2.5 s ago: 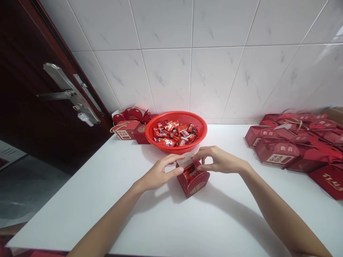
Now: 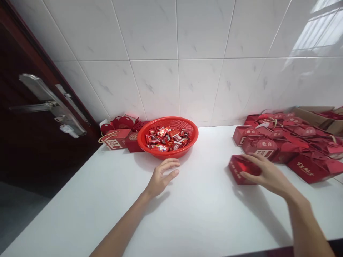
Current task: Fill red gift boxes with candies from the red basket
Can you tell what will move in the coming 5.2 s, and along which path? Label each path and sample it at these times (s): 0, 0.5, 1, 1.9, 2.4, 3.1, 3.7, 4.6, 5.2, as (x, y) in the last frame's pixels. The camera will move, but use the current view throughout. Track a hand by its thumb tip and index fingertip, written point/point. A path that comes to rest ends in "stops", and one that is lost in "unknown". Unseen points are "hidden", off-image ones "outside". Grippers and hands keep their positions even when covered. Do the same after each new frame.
red gift box with twine handles: (116, 140) (116, 140) (118, 139) (141, 151) (164, 164) (177, 177) stops
left hand: (179, 170)/(181, 167) (172, 168)/(174, 167) (115, 140)/(116, 132) unknown

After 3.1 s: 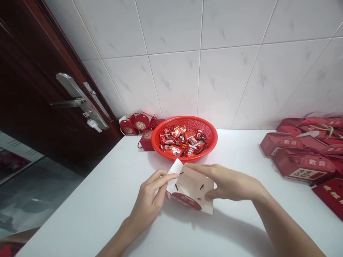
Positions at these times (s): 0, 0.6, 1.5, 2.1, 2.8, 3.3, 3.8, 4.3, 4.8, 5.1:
left hand: (168, 180)/(180, 175) (171, 178)/(175, 177) (171, 130)/(174, 129) (172, 135)/(179, 133) (193, 120)/(193, 117) (179, 133)/(178, 133) (178, 139)/(180, 136) (184, 132)/(186, 130) (189, 130)/(193, 128) (188, 132)/(192, 129)
right hand: (209, 195)/(183, 165) (211, 189)/(192, 170) (187, 136)/(185, 137) (189, 136)/(186, 136) (194, 123)/(195, 124) (194, 125)/(195, 126) (195, 126)/(199, 125) stops

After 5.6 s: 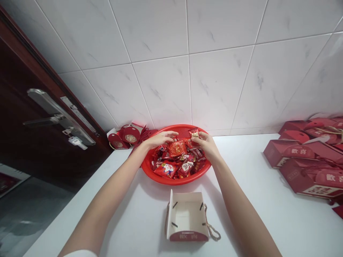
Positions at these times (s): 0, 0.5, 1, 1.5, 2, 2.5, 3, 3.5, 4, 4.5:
left hand: (174, 142)/(180, 136) (169, 141)/(174, 131) (173, 141)/(174, 133) (176, 147)/(178, 138) (182, 140)/(184, 144) (188, 137)/(188, 138) (183, 161)/(192, 156) (184, 142)/(184, 145) (183, 144)/(187, 144) (189, 174)/(190, 162)
right hand: (190, 138)/(192, 137) (190, 138)/(192, 137) (189, 138)/(192, 138) (193, 131)/(193, 135) (188, 143)/(190, 136) (188, 143)/(189, 136) (193, 137)/(196, 135) stops

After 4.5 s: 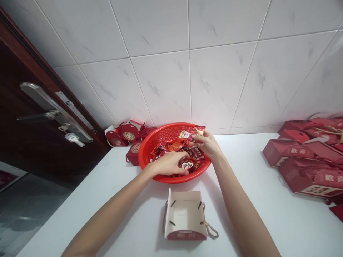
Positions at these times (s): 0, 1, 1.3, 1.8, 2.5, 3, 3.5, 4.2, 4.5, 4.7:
handful of red wrapped candies: (193, 134) (193, 135) (193, 135) (193, 135) (189, 139) (188, 144) (178, 206) (177, 214) (178, 210) (177, 211)
left hand: (188, 173)/(189, 161) (179, 161)/(184, 158) (184, 161)/(189, 158) (172, 156)/(174, 146) (178, 146)/(176, 135) (169, 158)/(169, 158) (169, 212)/(176, 216) (160, 223)/(178, 203) (162, 220)/(182, 191) (161, 220)/(181, 193)
right hand: (190, 135)/(194, 132) (190, 137)/(194, 133) (190, 137)/(194, 133) (191, 137)/(194, 132) (187, 142)/(189, 135) (188, 147)/(188, 137) (190, 202)/(173, 206) (194, 200)/(188, 203) (190, 199)/(186, 203) (191, 195)/(187, 202)

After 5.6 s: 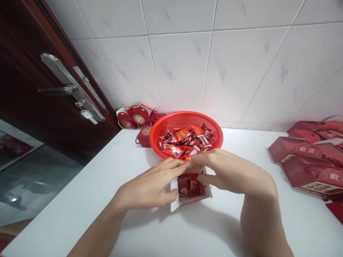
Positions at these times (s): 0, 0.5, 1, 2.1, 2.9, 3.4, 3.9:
red gift box with twine handles: (191, 189) (196, 187) (195, 191) (185, 197) (189, 201) (187, 197) (203, 199)
left hand: (176, 190)/(193, 170) (190, 188)/(202, 162) (196, 183)/(197, 174) (184, 184)/(183, 188) unknown
right hand: (202, 173)/(196, 178) (215, 179)/(206, 176) (208, 184)/(201, 191) (194, 199)/(189, 199) (195, 204)/(194, 197) (196, 189)/(191, 179) (207, 194)/(205, 178)

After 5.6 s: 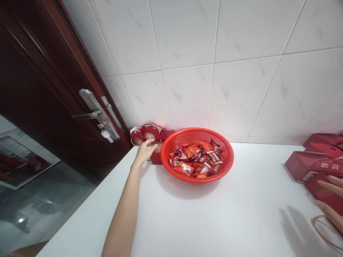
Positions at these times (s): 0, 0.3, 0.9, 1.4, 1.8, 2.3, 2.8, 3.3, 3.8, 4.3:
red gift box with red cord handles: (151, 132) (150, 132) (151, 134) (187, 165) (218, 215) (218, 230) (212, 215) (214, 218) stops
small bunch of red and white wrapped candies: hidden hidden hidden hidden hidden hidden hidden (202, 152) (200, 146) (203, 139)
left hand: (156, 144)/(155, 140) (154, 139)/(152, 133) (149, 129)/(151, 130) (158, 168)/(165, 176) (188, 223)/(198, 237) (181, 234)/(194, 251) (192, 209)/(201, 209) (193, 157)/(198, 158) (201, 151)/(199, 149) (205, 141)/(200, 142)

